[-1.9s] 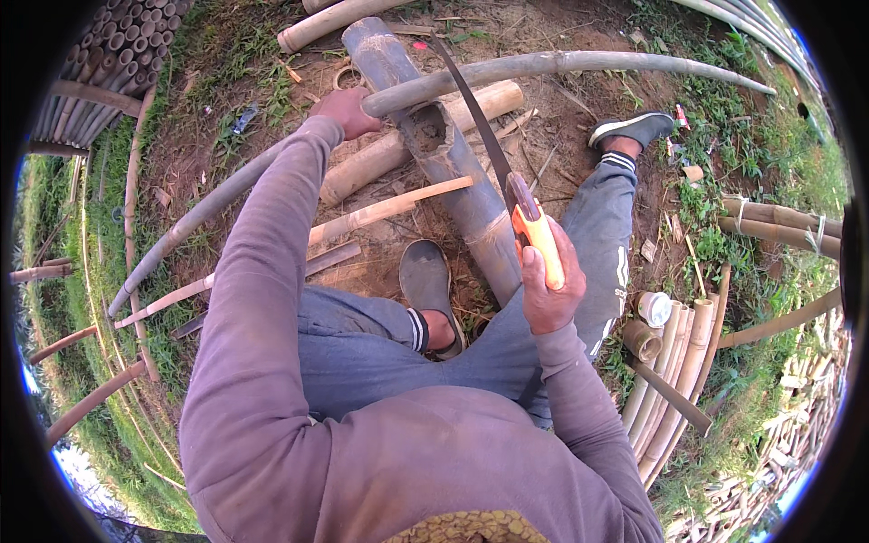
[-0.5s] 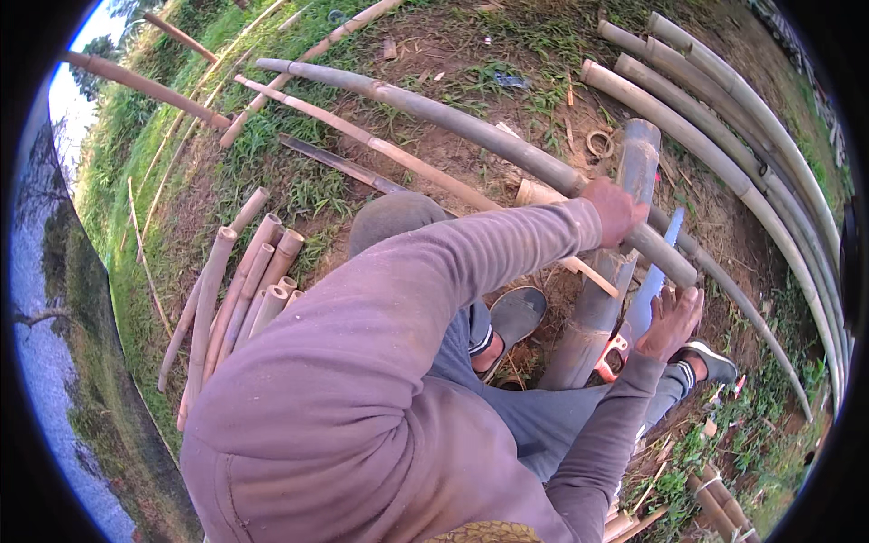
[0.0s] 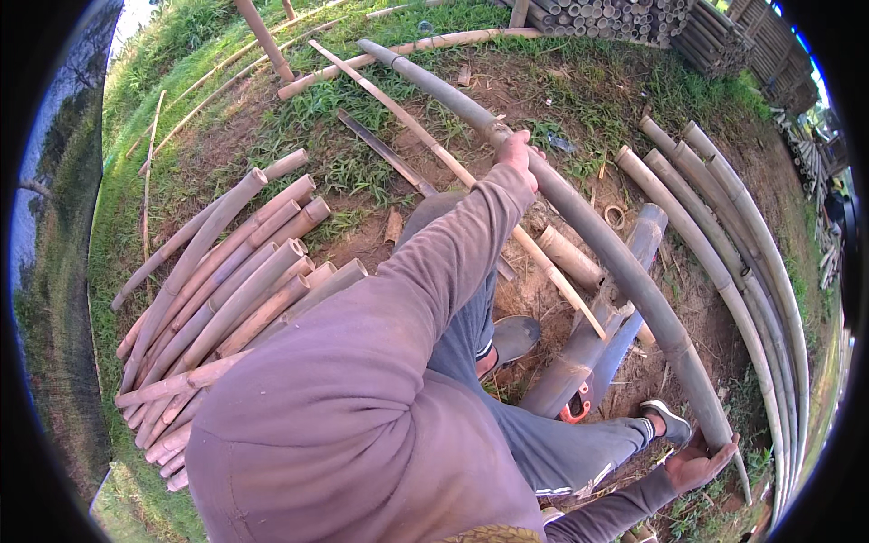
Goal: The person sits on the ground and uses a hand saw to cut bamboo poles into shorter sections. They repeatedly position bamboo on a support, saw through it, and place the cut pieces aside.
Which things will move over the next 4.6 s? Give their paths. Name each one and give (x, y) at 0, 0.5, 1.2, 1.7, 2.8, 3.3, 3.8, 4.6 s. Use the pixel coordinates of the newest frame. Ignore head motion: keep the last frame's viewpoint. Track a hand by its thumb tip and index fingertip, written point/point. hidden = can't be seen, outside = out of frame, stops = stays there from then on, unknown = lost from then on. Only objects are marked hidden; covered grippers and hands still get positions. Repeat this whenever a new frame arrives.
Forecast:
hand saw with orange handle: (607, 364) (607, 364) (607, 364) (600, 359) (592, 357) (619, 348) stops
grey bamboo section: (577, 210) (437, 191) (224, 264) hidden hidden hidden hidden hidden
long grey bamboo pole: (740, 468) (740, 468) (740, 468) (740, 468) (747, 375) (639, 330) (593, 249) (565, 232)
short yellow split bamboo slat: (414, 176) (414, 176) (414, 176) (414, 176) (414, 176) (414, 176) (414, 176) (421, 204)
left hand: (529, 129)/(527, 140) (354, 170)/(355, 173) (253, 250)/(250, 251) (506, 170)/(513, 163) (681, 247)/(698, 241) (429, 128)/(452, 115) (456, 135)/(466, 104) (428, 232)/(438, 226)
right hand: (739, 450)/(740, 434) (766, 277)/(758, 273) (616, 324)/(626, 318) (579, 403)/(584, 405) (560, 398)/(562, 392) (670, 388)/(647, 378) (618, 289)/(610, 294) (542, 314)/(557, 306)

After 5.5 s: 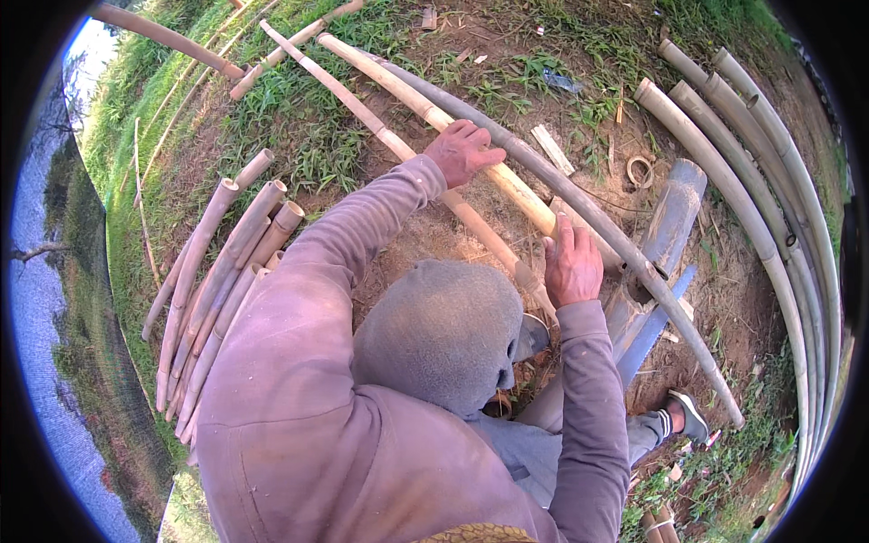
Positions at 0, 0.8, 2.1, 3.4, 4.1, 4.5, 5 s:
hand saw with orange handle: (649, 333) (649, 333) (631, 337) (636, 341) (634, 380) (619, 461) (630, 383)
long grey bamboo pole: (577, 201) (577, 201) (577, 201) (619, 250) (650, 282) (649, 278) (650, 275)
short yellow split bamboo slat: (455, 129) (448, 117) (544, 189) (545, 184) (564, 203) (569, 204) (574, 211)
left hand: (478, 157)/(496, 158) (465, 138)/(482, 134) (578, 238)/(588, 211) (591, 214)/(595, 212) (596, 238)/(602, 217) (593, 235)/(603, 216) (593, 230)/(603, 212)
right hand: (543, 244)/(560, 215) (529, 207)/(544, 183) (573, 396)/(588, 388) (579, 400)/(586, 390) (587, 429)/(602, 428) (553, 503)/(561, 505) (575, 450)/(582, 447)

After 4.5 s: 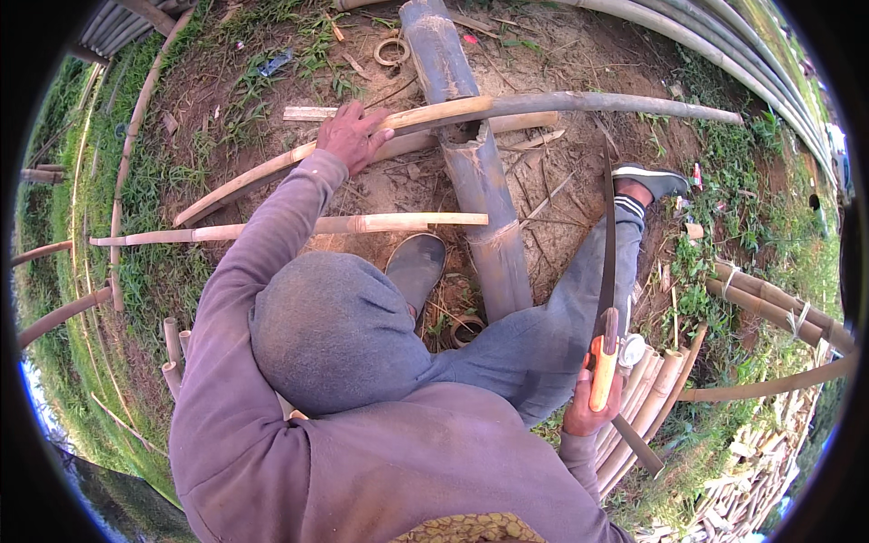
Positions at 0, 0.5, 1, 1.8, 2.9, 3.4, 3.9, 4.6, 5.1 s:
hand saw with orange handle: (607, 278) (536, 208) (531, 196) (538, 190) (524, 192) (520, 191) (523, 192) (513, 158) (514, 153)
long grey bamboo pole: (468, 114) (468, 111) (469, 115) (465, 116) (501, 105) (501, 105) (501, 105) (458, 111) (460, 111)
short yellow split bamboo slat: (326, 141) (350, 138) (281, 159) (274, 176) (311, 154) (334, 145) (336, 144) (297, 190) (297, 190)
left hand: (388, 135)/(384, 113) (385, 132)/(382, 111) (400, 133)/(396, 108) (388, 140)/(384, 112) (391, 147)/(391, 119) (389, 144)/(388, 117) (389, 141)/(388, 116) (368, 159)/(357, 123) (376, 145)/(388, 99)
right hand: (580, 368)/(593, 362) (538, 312)/(547, 302) (553, 303)/(557, 300) (559, 297)/(562, 296) (539, 295)/(545, 289) (533, 286)/(542, 284) (538, 281)/(546, 287) (536, 246)/(545, 235) (539, 237)/(560, 205)

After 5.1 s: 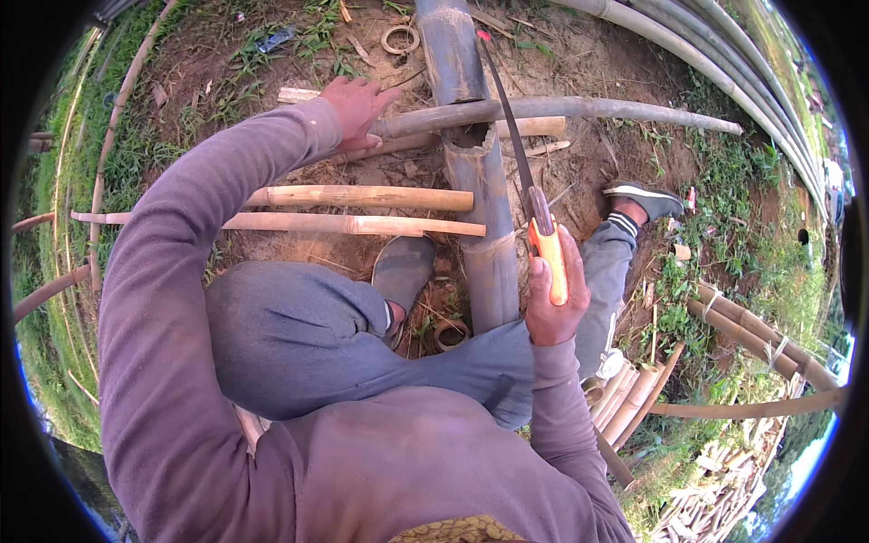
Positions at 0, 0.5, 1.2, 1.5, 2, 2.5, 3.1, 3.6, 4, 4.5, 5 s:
hand saw with orange handle: (524, 170) (525, 187) (522, 164) (523, 161) (522, 152) (517, 132) (521, 168) (526, 181) (516, 133) (517, 138) (523, 172)
left hand: (374, 138)/(392, 90) (412, 128)/(415, 116) (416, 133)/(418, 119) (417, 132)/(417, 116) (420, 130)/(418, 114) (418, 127)/(420, 113) (415, 132)/(418, 118) (421, 138)/(420, 123) (419, 139)/(418, 127) (418, 136)/(416, 120) (424, 131)/(417, 117)
right hand: (538, 258)/(564, 227) (540, 285)/(566, 253) (542, 246)/(565, 216) (547, 243)/(569, 213) (552, 237)/(572, 211) (547, 205)/(566, 180) (545, 260)/(568, 231) (546, 269)/(572, 238) (537, 211)/(557, 187) (535, 219)/(560, 195) (539, 269)/(567, 239)

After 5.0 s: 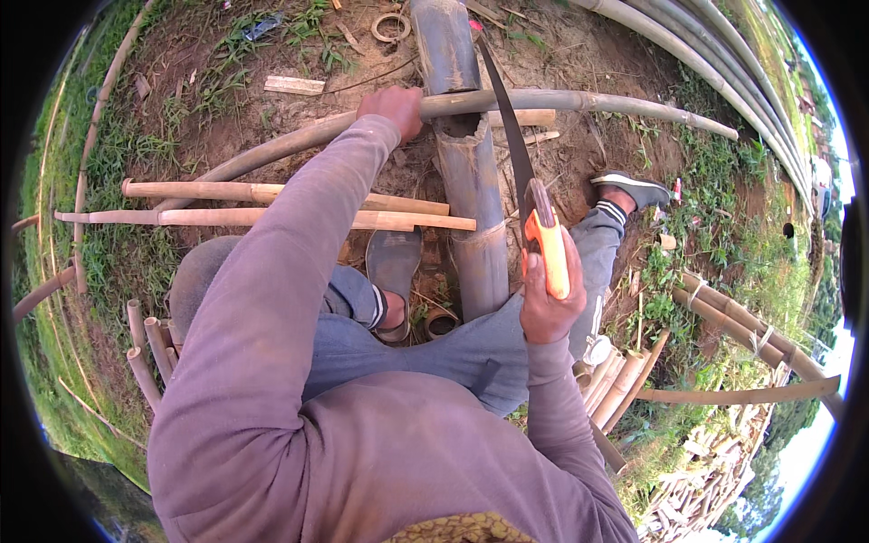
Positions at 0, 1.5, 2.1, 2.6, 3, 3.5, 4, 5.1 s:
hand saw with orange handle: (520, 163) (509, 112) (511, 102) (508, 94) (525, 162) (525, 169) (525, 172) (562, 179)
long grey bamboo pole: (464, 102) (464, 102) (465, 105) (463, 103) (465, 107) (461, 102) (461, 101) (345, 125)
left hand: (416, 120)/(409, 105) (421, 120)/(414, 98) (421, 122)/(415, 108) (419, 128)/(407, 118) (415, 133)/(406, 130) (414, 123)/(408, 106) (414, 118)/(408, 103) (405, 127)/(392, 105)
right hand: (535, 259)/(562, 230) (520, 182)/(545, 157) (524, 178)/(553, 152) (522, 179)/(550, 153) (533, 249)/(565, 222) (537, 261)/(565, 233) (534, 247)/(558, 223) (534, 123)/(531, 141)

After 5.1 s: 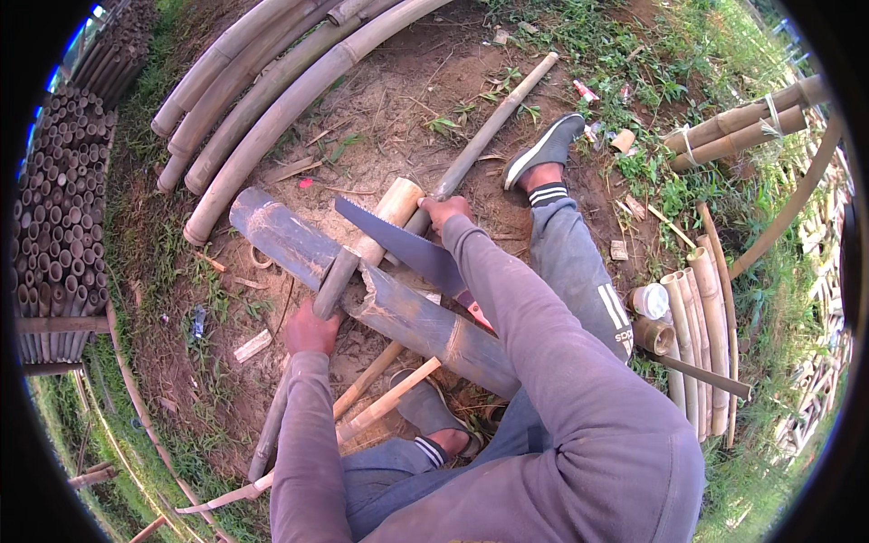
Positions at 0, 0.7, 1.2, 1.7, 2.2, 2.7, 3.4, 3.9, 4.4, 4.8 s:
long grey bamboo pole: (301, 353) (299, 350) (314, 330) (275, 283) (363, 200) (640, 312) (768, 379) (713, 397) (686, 354) (702, 362)
thin bamboo offcut: (486, 133) (498, 49) (533, 130) hidden hidden hidden hidden hidden hidden hidden
left hand: (337, 315)/(315, 308) (336, 315)/(316, 309) (338, 307)/(320, 290) (323, 299)/(306, 270) (291, 242)/(282, 187) unknown
right hand: (419, 198)/(437, 207) (467, 67)/(469, 69) (508, 179)/(521, 164) unknown

